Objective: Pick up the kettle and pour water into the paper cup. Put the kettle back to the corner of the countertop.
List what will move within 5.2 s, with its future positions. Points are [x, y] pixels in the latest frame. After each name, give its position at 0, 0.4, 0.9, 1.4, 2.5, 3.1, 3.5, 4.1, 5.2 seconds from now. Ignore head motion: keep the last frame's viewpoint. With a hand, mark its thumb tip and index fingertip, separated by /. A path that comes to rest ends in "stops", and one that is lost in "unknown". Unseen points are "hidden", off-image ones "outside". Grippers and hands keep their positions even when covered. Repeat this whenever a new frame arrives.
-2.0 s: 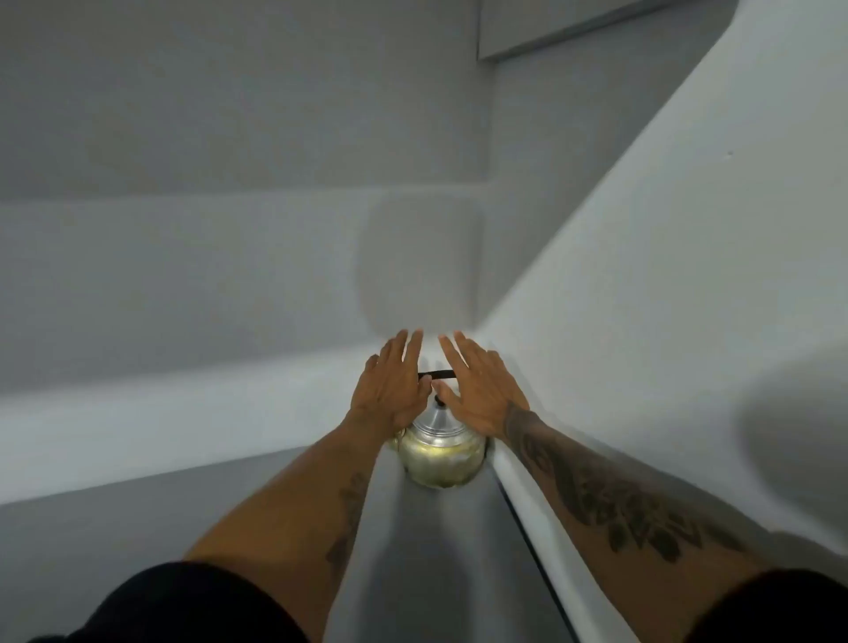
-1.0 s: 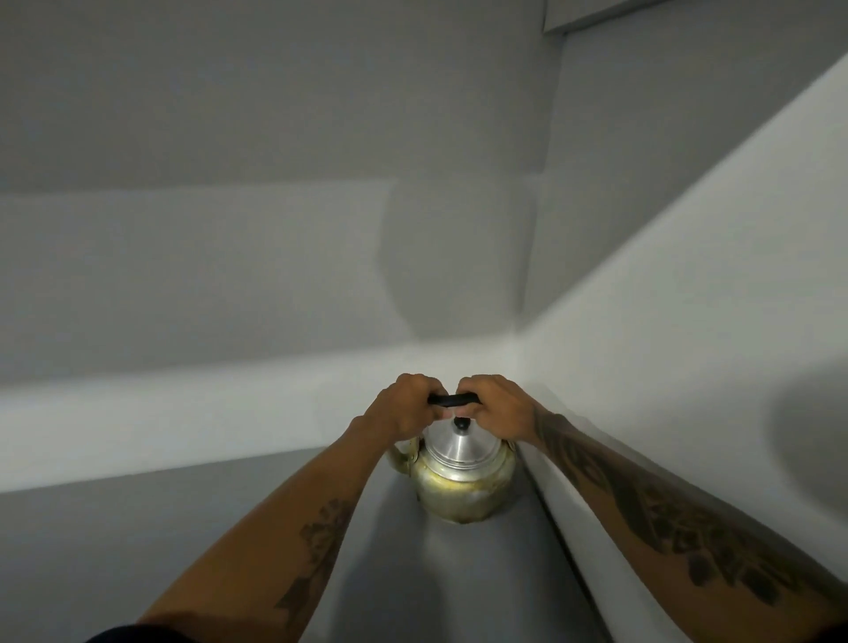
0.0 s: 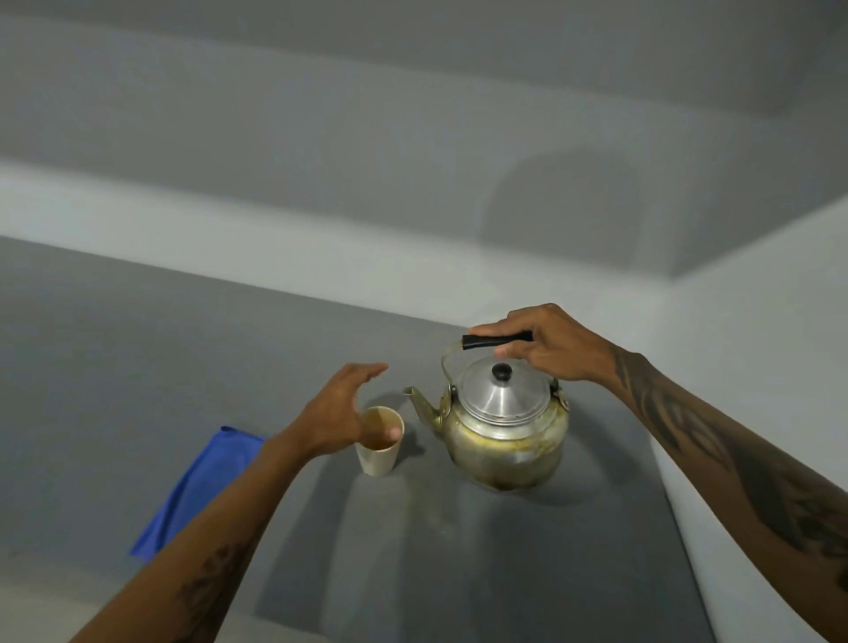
brass-toned metal kettle with black handle: [504, 430] [503, 439] [505, 437] [511, 436] [519, 435] [521, 435] [521, 435] [500, 446] [548, 382]
left hand: [401, 430]/[386, 367] [389, 462]/[376, 408] [387, 463]/[376, 411] [385, 464]/[376, 410] [387, 462]/[378, 410] [385, 464]/[377, 409] [385, 462]/[378, 411] [388, 467]/[376, 411] [570, 297]/[562, 291]
right hand: [496, 348]/[471, 327] [474, 366]/[445, 352] [454, 361]/[425, 352] [453, 360]/[424, 353] [454, 363]/[424, 356] [453, 358]/[424, 353] [451, 357]/[423, 352] [471, 373]/[448, 358] [580, 296]/[586, 294]

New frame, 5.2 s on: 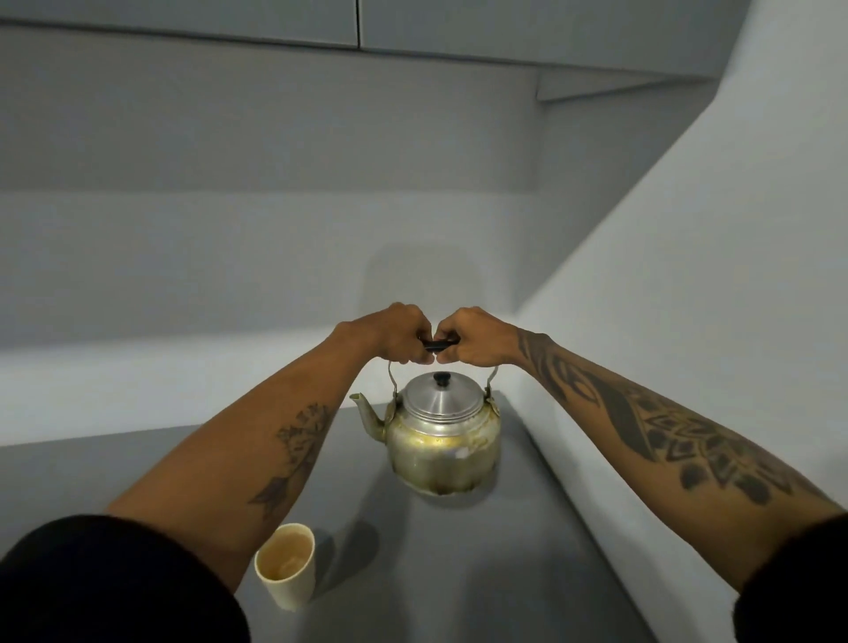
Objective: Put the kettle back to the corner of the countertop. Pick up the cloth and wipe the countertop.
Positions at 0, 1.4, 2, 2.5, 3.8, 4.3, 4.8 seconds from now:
brass-toned metal kettle with black handle: [443, 436] [483, 415] [487, 406] [494, 393] stops
folded blue cloth: outside outside outside outside outside outside [402, 615]
left hand: [430, 360]/[423, 356] [486, 353]/[480, 349] [467, 354]/[456, 334] [287, 414]/[274, 382] outside outside outside
right hand: [438, 357]/[443, 353] [496, 353]/[493, 349] [483, 355]/[477, 328] [330, 399]/[330, 362] outside [167, 604]/[174, 597] [405, 549]/[417, 546]

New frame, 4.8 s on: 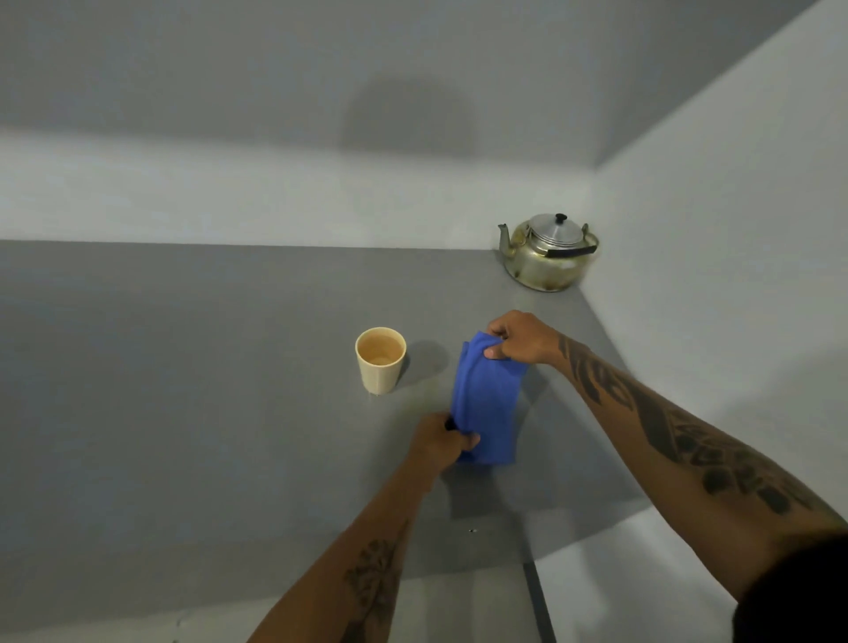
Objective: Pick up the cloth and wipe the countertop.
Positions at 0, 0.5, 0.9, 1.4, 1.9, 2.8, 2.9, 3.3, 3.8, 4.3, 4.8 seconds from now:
folded blue cloth: [488, 400] [474, 413] [450, 405] [436, 402] [418, 452] [442, 437] [433, 418] [438, 398] [445, 417] [397, 460] [445, 421]
left hand: [478, 438]/[466, 431] [378, 428]/[378, 421] [273, 427]/[268, 411] [273, 430]/[269, 411] [271, 432]/[269, 411] [269, 435]/[267, 411] [270, 434]/[267, 409] [269, 432]/[268, 410] [268, 432]/[267, 410] [269, 434]/[268, 415] [269, 433]/[269, 421]
right hand: [490, 355]/[503, 353] [458, 398]/[475, 398] [431, 395]/[441, 378] [418, 395]/[427, 378] [402, 447]/[407, 418] [421, 428]/[432, 402] [412, 412]/[425, 385] [418, 394]/[426, 370] [423, 410]/[431, 394] [372, 463]/[383, 436] [421, 413]/[430, 388]

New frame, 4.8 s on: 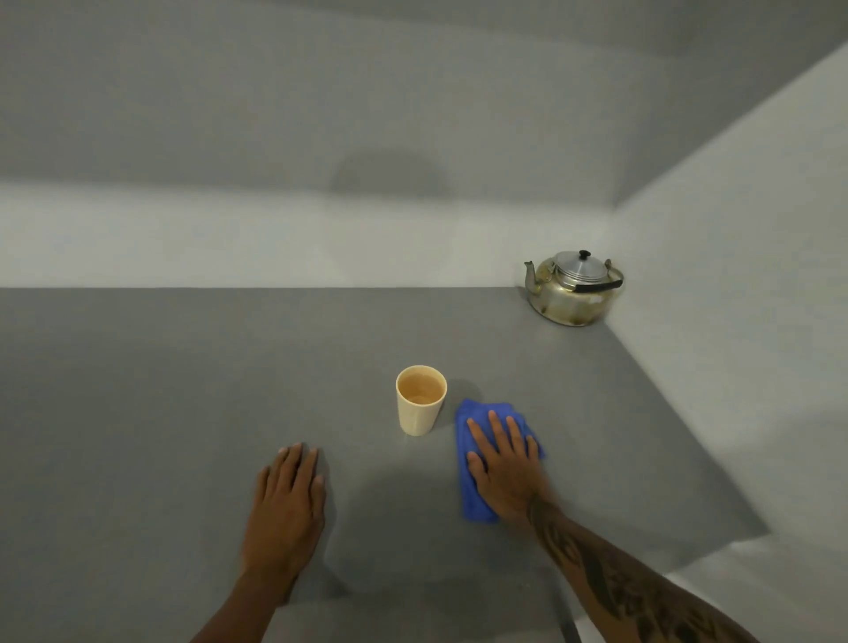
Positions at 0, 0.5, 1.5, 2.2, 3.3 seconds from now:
folded blue cloth: [494, 459] [499, 435] [509, 430] [419, 417] [277, 493]
left hand: [317, 475]/[310, 463] [420, 472]/[410, 454] [516, 456]/[472, 433] [423, 475]/[391, 476] [258, 547]/[229, 543]
right hand: [470, 450]/[473, 424] [485, 408]/[487, 384] [500, 397]/[499, 389] [410, 376]/[417, 363] [278, 425]/[267, 426]

